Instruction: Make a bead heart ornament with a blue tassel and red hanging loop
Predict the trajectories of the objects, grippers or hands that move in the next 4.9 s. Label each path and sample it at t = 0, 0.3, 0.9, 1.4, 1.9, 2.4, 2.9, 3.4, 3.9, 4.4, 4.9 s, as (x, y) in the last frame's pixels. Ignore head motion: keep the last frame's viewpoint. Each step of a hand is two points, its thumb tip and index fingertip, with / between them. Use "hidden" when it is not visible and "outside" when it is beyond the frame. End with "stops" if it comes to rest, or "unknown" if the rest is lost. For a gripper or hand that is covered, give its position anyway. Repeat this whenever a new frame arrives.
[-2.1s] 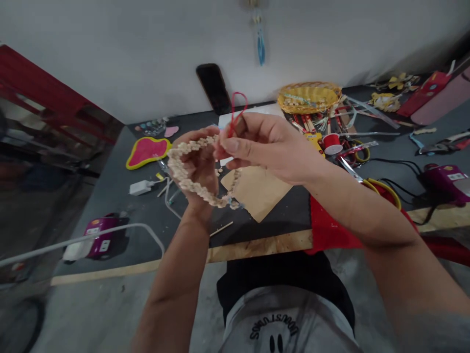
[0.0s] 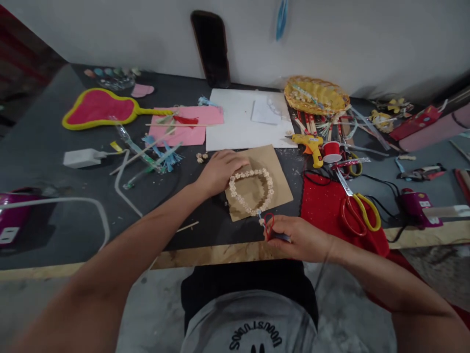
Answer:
red cord loop: (269, 227) (266, 226) (283, 177) (253, 165) (255, 155) (252, 155) (251, 152) (252, 150) (249, 165) (249, 165) (262, 144)
left hand: (243, 172)/(250, 166) (237, 165)/(245, 165) (237, 167)/(245, 162) (240, 182)/(245, 173) (246, 172)/(249, 174) (246, 172)/(242, 178) (246, 172)/(244, 174) (243, 172)/(243, 175) (242, 186)/(244, 182) stops
right hand: (268, 243)/(268, 246) (264, 244)/(264, 246) (271, 191)/(274, 193) (251, 178)/(251, 178) (246, 169)/(247, 169) (243, 173)/(244, 169) (242, 167)/(248, 170) (245, 168)/(249, 169) (250, 178)/(250, 180) (251, 177)/(249, 179) (253, 155)/(258, 157)

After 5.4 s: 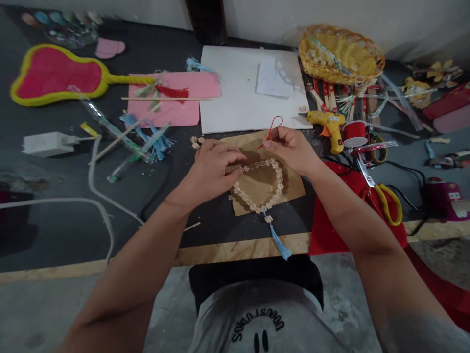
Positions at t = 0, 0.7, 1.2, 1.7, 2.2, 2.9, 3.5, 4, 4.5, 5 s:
red cord loop: (274, 128) (270, 133) (258, 150) stops
left hand: (243, 168)/(247, 163) (245, 168)/(247, 162) (252, 173)/(251, 167) stops
right hand: (261, 144)/(266, 146) (260, 150)/(263, 152) (260, 165)/(260, 167) stops

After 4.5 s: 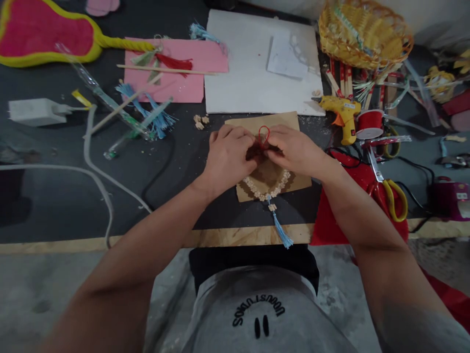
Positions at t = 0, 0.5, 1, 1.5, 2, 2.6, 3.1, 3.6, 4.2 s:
bead heart with blue tassel: (265, 175) (265, 174) (265, 173) (265, 173) (264, 172) (263, 163) (263, 165) (259, 163) (261, 155)
red cord loop: (264, 137) (263, 136) (268, 128) (268, 126) (269, 124) (264, 123) (262, 119) (257, 122) (253, 113)
left hand: (258, 156)/(254, 154) (258, 156)/(255, 153) (258, 152)/(256, 151) (258, 152)/(260, 150) (255, 152)/(262, 147) (256, 142)/(258, 138) (256, 142)/(255, 139) (259, 142)/(255, 139) (253, 137)/(249, 128)
right hand: (266, 151)/(265, 153) (266, 152)/(264, 152) (267, 149)/(266, 150) (264, 142)/(265, 145) (264, 140)/(267, 143) (285, 99)/(278, 117) (291, 111)/(279, 108) (291, 109)/(284, 107) (388, 153)/(385, 152)

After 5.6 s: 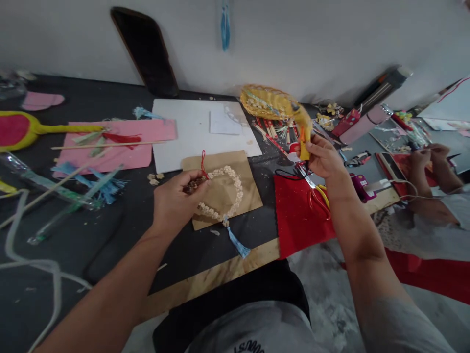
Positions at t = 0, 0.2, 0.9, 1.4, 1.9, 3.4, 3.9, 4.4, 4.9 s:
bead heart with blue tassel: (219, 193) (219, 192) (220, 192) (221, 202) (224, 214) (227, 221) (227, 222) stops
red cord loop: (203, 164) (204, 164) (203, 164) (209, 171) (220, 183) (219, 197) (221, 197) stops
yellow hot glue gun: (303, 127) (292, 134) (283, 150) (277, 157) stops
left hand: (207, 181)/(205, 175) (207, 181)/(205, 176) (207, 182)/(207, 176) (220, 185)/(214, 183) (231, 195)/(223, 196) (225, 198)/(224, 204) (226, 197)/(223, 205) (227, 199)/(225, 206) (229, 199)/(227, 206)
right hand: (305, 143)/(303, 138) (300, 147)/(296, 141) (288, 162)/(287, 153) (265, 170)/(260, 150) (227, 195)/(213, 168) (224, 200)/(225, 199) (223, 202)/(224, 198) stops

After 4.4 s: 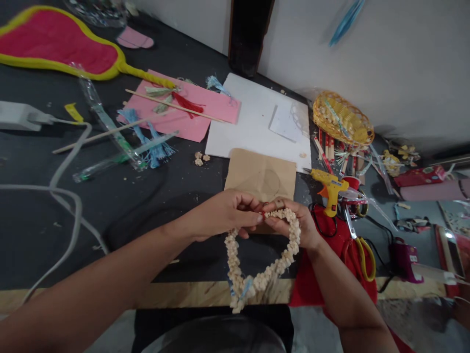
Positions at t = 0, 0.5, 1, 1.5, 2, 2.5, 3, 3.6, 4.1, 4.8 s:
bead heart with blue tassel: (261, 250) (263, 250) (260, 251) (255, 264) (254, 264) (244, 217) (241, 209) (243, 200) (246, 209) (251, 212)
red cord loop: (262, 214) (264, 215) (263, 212) (264, 222) (267, 217) (261, 194) (259, 194) (262, 196) (261, 197) (263, 200)
left hand: (270, 220)/(263, 223) (274, 223)/(264, 225) (271, 223)/(266, 223) (268, 232)/(260, 232) (267, 232)/(262, 233) (267, 206)/(264, 208) (266, 205)/(265, 202) (269, 209)/(265, 208) (269, 209)/(260, 209) (272, 211)/(264, 211)
right hand: (265, 222)/(262, 216) (266, 223)/(262, 216) (265, 223)/(261, 215) (274, 218)/(267, 209) (278, 210)/(271, 201) (284, 209)/(287, 209) (266, 211)/(271, 196) (267, 209)/(268, 207) stops

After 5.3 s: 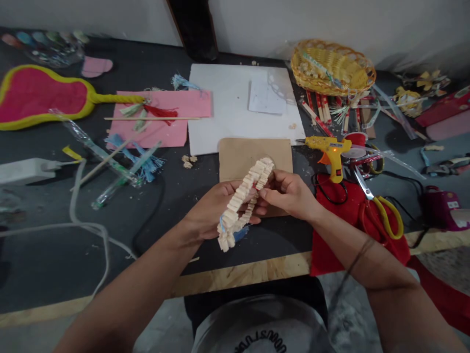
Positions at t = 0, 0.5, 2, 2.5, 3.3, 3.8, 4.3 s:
bead heart with blue tassel: (245, 200) (249, 209) (276, 210) (279, 210) (275, 213) (270, 216) (250, 202)
red cord loop: (254, 184) (252, 180) (250, 182) (252, 183) (250, 176) (249, 175) (244, 171)
left hand: (264, 193)/(264, 196) (273, 195)/(258, 196) (262, 188)/(258, 195) (265, 193)/(260, 197) (263, 190)/(256, 196) (261, 192)/(256, 196) (259, 181)/(249, 185)
right hand: (257, 194)/(263, 191) (257, 195)/(260, 190) (260, 190)/(265, 192) (258, 191)/(266, 193) (261, 191)/(262, 191) (255, 199)/(256, 183) (267, 181)/(266, 180)

